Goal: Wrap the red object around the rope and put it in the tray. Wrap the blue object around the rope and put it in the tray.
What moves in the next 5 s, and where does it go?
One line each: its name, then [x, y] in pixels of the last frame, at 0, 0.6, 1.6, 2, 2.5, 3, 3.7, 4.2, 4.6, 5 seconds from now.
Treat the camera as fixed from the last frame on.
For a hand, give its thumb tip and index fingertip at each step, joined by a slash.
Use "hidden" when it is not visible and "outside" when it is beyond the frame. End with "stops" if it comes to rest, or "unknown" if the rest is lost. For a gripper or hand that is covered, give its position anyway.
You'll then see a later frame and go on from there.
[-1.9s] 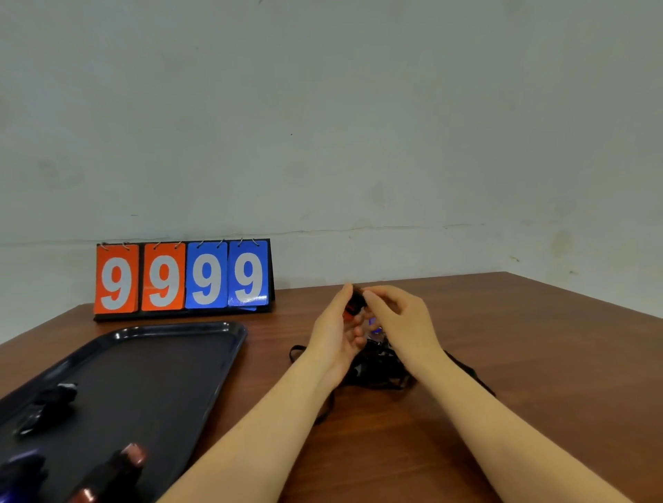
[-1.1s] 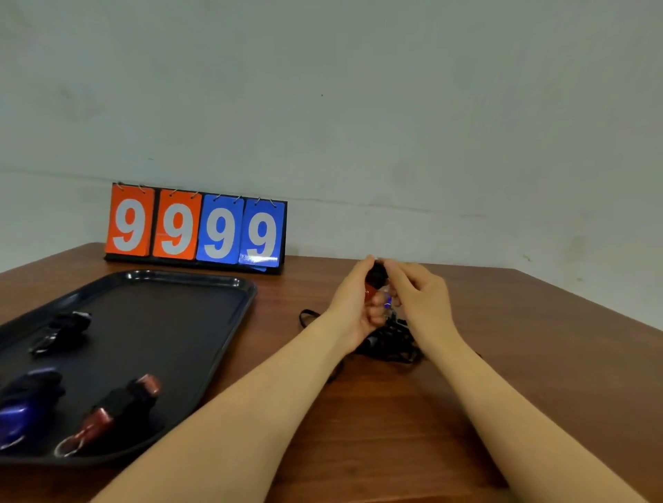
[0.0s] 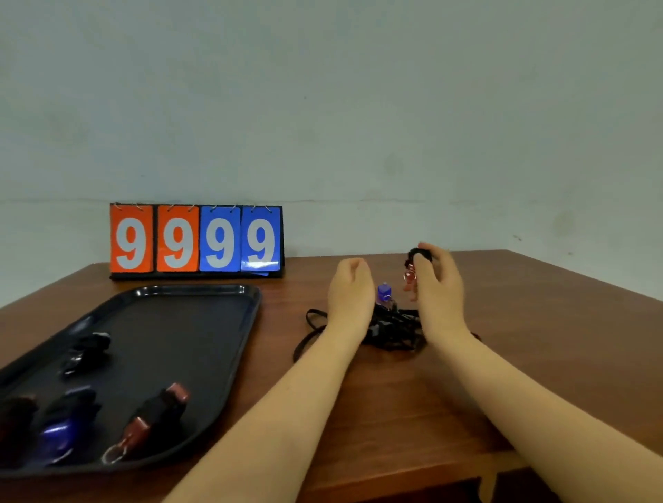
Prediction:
red whistle with black lanyard: [414, 265] [213, 321] [141, 348] stops
blue whistle with black lanyard: hidden [357, 313] [357, 313] [357, 313] [357, 313] [360, 310] [344, 275] [345, 257] [335, 260] [300, 269]
left hand: [357, 260]/[361, 258] [92, 295]/[105, 305] [5, 354]/[26, 370] [61, 313]/[74, 295] [332, 298]/[339, 288] [366, 308]/[357, 305] [345, 271]/[357, 275] [351, 255]/[353, 245] [343, 257]/[343, 248] [307, 262]/[302, 258]
right hand: [419, 256]/[419, 241] [201, 326]/[205, 293] [137, 330]/[170, 306] [256, 329]/[240, 320] [403, 325]/[398, 317] [389, 302]/[384, 303] [398, 280]/[384, 276] [357, 303]/[350, 288] [374, 284]/[375, 299] [436, 255]/[437, 267]

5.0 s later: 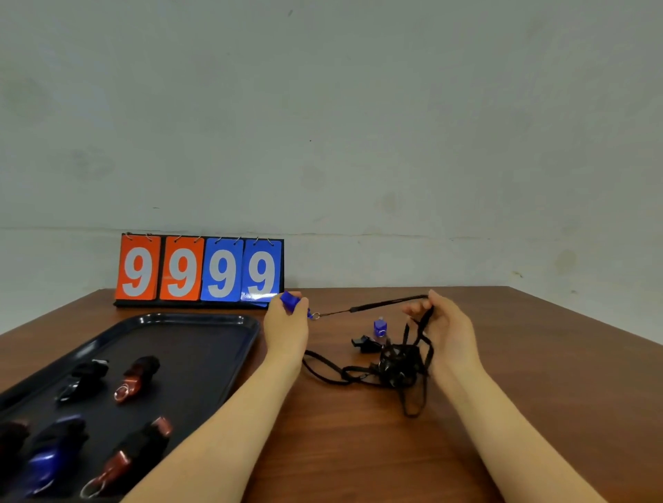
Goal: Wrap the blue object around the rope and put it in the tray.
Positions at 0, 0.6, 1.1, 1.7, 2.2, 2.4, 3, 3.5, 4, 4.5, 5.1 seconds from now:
blue whistle with black lanyard: [294, 304] [330, 311] [310, 310] [289, 308] [333, 311] [328, 304] [329, 295] [327, 306] [375, 338] [345, 308] [341, 299]
left hand: [303, 296]/[298, 292] [350, 305]/[356, 301] [314, 287]/[324, 291] [288, 288]/[298, 293] [353, 297]/[361, 316] [347, 293]/[356, 294] [329, 276]/[337, 271] [330, 287]/[330, 287] [376, 338]/[382, 338] [346, 302]/[349, 296] [339, 299]/[341, 291]
right hand: [427, 294]/[427, 307] [383, 313]/[370, 324] [380, 315]/[376, 333] [423, 298]/[413, 322] [362, 321]/[349, 328] [384, 309]/[383, 334] [332, 346]/[327, 326] [388, 313]/[379, 333] [412, 306]/[400, 321] [381, 319]/[377, 315] [362, 336]/[352, 333]

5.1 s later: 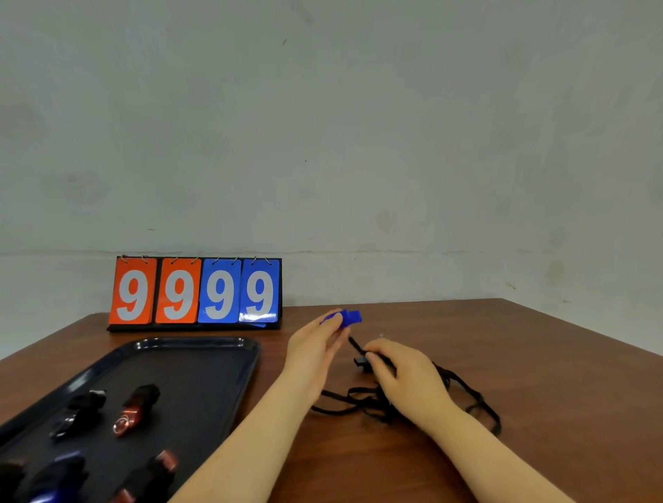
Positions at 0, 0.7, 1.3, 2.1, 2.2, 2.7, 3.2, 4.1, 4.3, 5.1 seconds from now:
blue whistle with black lanyard: [344, 318] [383, 343] [358, 338] [387, 338] [383, 331] [358, 340] [382, 350] [351, 345] [372, 358] [343, 318]
left hand: [341, 319]/[343, 311] [377, 342]/[387, 327] [356, 335]/[361, 318] [378, 338]/[390, 328] [373, 332]/[384, 322] [355, 335]/[360, 318] [378, 347]/[390, 334] [352, 339]/[361, 329] [373, 352]/[387, 341] [338, 318]/[339, 308]
right hand: [366, 355]/[356, 353] [404, 327]/[390, 327] [364, 356]/[356, 367] [396, 325]/[388, 340] [392, 335]/[380, 350] [361, 360]/[352, 370] [412, 317]/[401, 336] [377, 344]/[369, 353] [393, 333]/[384, 345] [366, 353]/[352, 358]

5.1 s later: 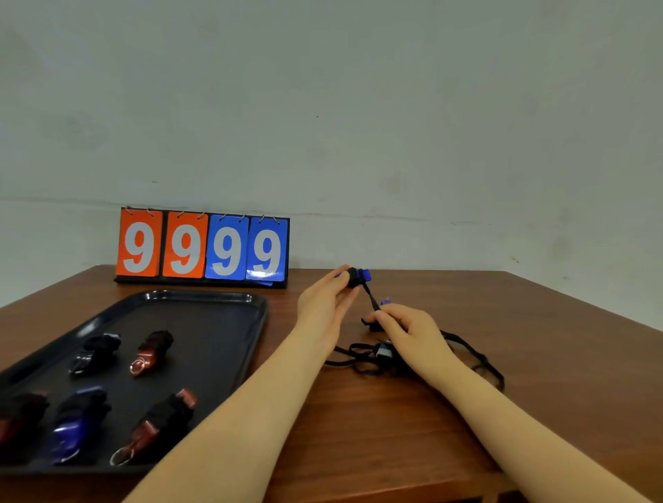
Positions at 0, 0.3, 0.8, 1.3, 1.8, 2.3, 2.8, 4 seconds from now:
blue whistle with black lanyard: [355, 277] [366, 297] [397, 301] [370, 295] [378, 308] [383, 309] [373, 301] [357, 297]
left hand: [350, 277]/[351, 266] [365, 290]/[372, 278] [388, 297]/[402, 288] [364, 293]/[369, 281] [376, 304]/[387, 294] [374, 298]/[395, 301] [370, 289]/[385, 287] [355, 280]/[369, 287]
right hand: [376, 311]/[362, 316] [392, 295]/[382, 310] [405, 288]/[411, 316] [378, 311]/[367, 327] [400, 298]/[390, 300] [400, 297]/[387, 303] [389, 303]/[378, 313] [387, 303]/[378, 314]

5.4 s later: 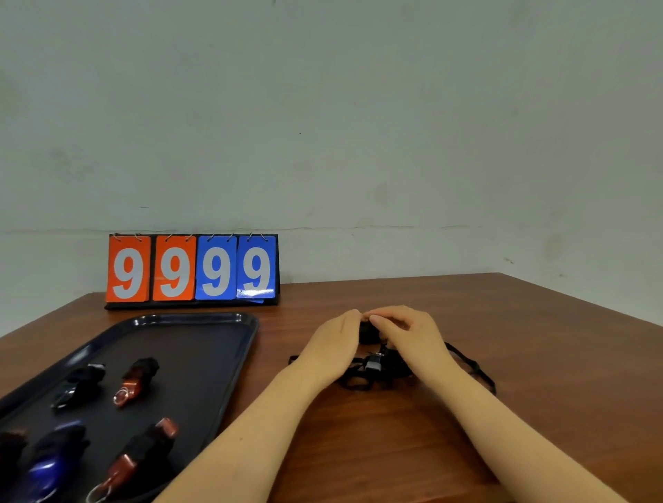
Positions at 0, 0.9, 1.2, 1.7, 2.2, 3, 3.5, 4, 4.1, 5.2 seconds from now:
blue whistle with black lanyard: [367, 331] [368, 329] [362, 325] [361, 320] [358, 320] [358, 312] [371, 315] [281, 341] [245, 356] [190, 380]
left hand: [357, 311]/[371, 325] [370, 314]/[378, 331] [359, 308]/[368, 322] [360, 306]/[370, 318] [358, 299]/[370, 320] [351, 301]/[372, 301] [347, 299]/[355, 294] [179, 313]/[192, 311] [121, 327]/[133, 327] outside/[4, 419]
right hand: [373, 315]/[362, 314] [374, 317]/[366, 323] [373, 319]/[369, 320] [376, 311]/[369, 315] [371, 309]/[362, 307] [368, 308]/[359, 296] [371, 309]/[375, 297] [273, 319]/[273, 331] [243, 333]/[247, 336] [107, 455]/[148, 416]

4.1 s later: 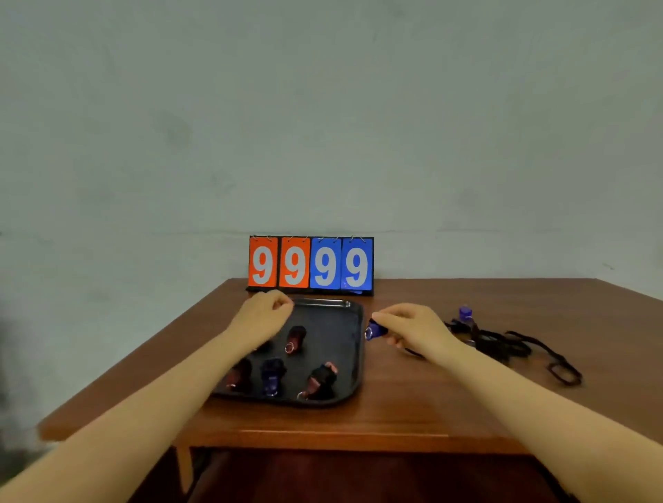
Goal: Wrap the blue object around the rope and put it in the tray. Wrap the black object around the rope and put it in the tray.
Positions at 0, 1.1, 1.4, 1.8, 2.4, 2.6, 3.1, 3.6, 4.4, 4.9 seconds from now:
blue whistle with black lanyard: [376, 329] [330, 343] stops
black whistle with black lanyard: [457, 327] [457, 327] [457, 327] [457, 327] [457, 327] [460, 326] [442, 279] [419, 257] [383, 272] [440, 284]
red whistle with black lanyard: [320, 380] [321, 377] [334, 380] stops
left hand: [294, 303]/[297, 304] [214, 343]/[224, 354] [210, 342]/[225, 343] [278, 313]/[278, 311] [443, 316]/[444, 313] [460, 313]/[446, 302] [441, 277]/[447, 285] [415, 258]/[421, 257] [381, 270]/[380, 272] [441, 284]/[450, 284]
right hand: [375, 313]/[375, 316] [303, 377]/[317, 360] [327, 372]/[321, 345] [402, 359]/[390, 343] [488, 338]/[492, 330] [482, 346]/[484, 340] [484, 340]/[487, 345] [442, 304]/[451, 323] [541, 275]/[526, 278] [489, 283]/[479, 292]

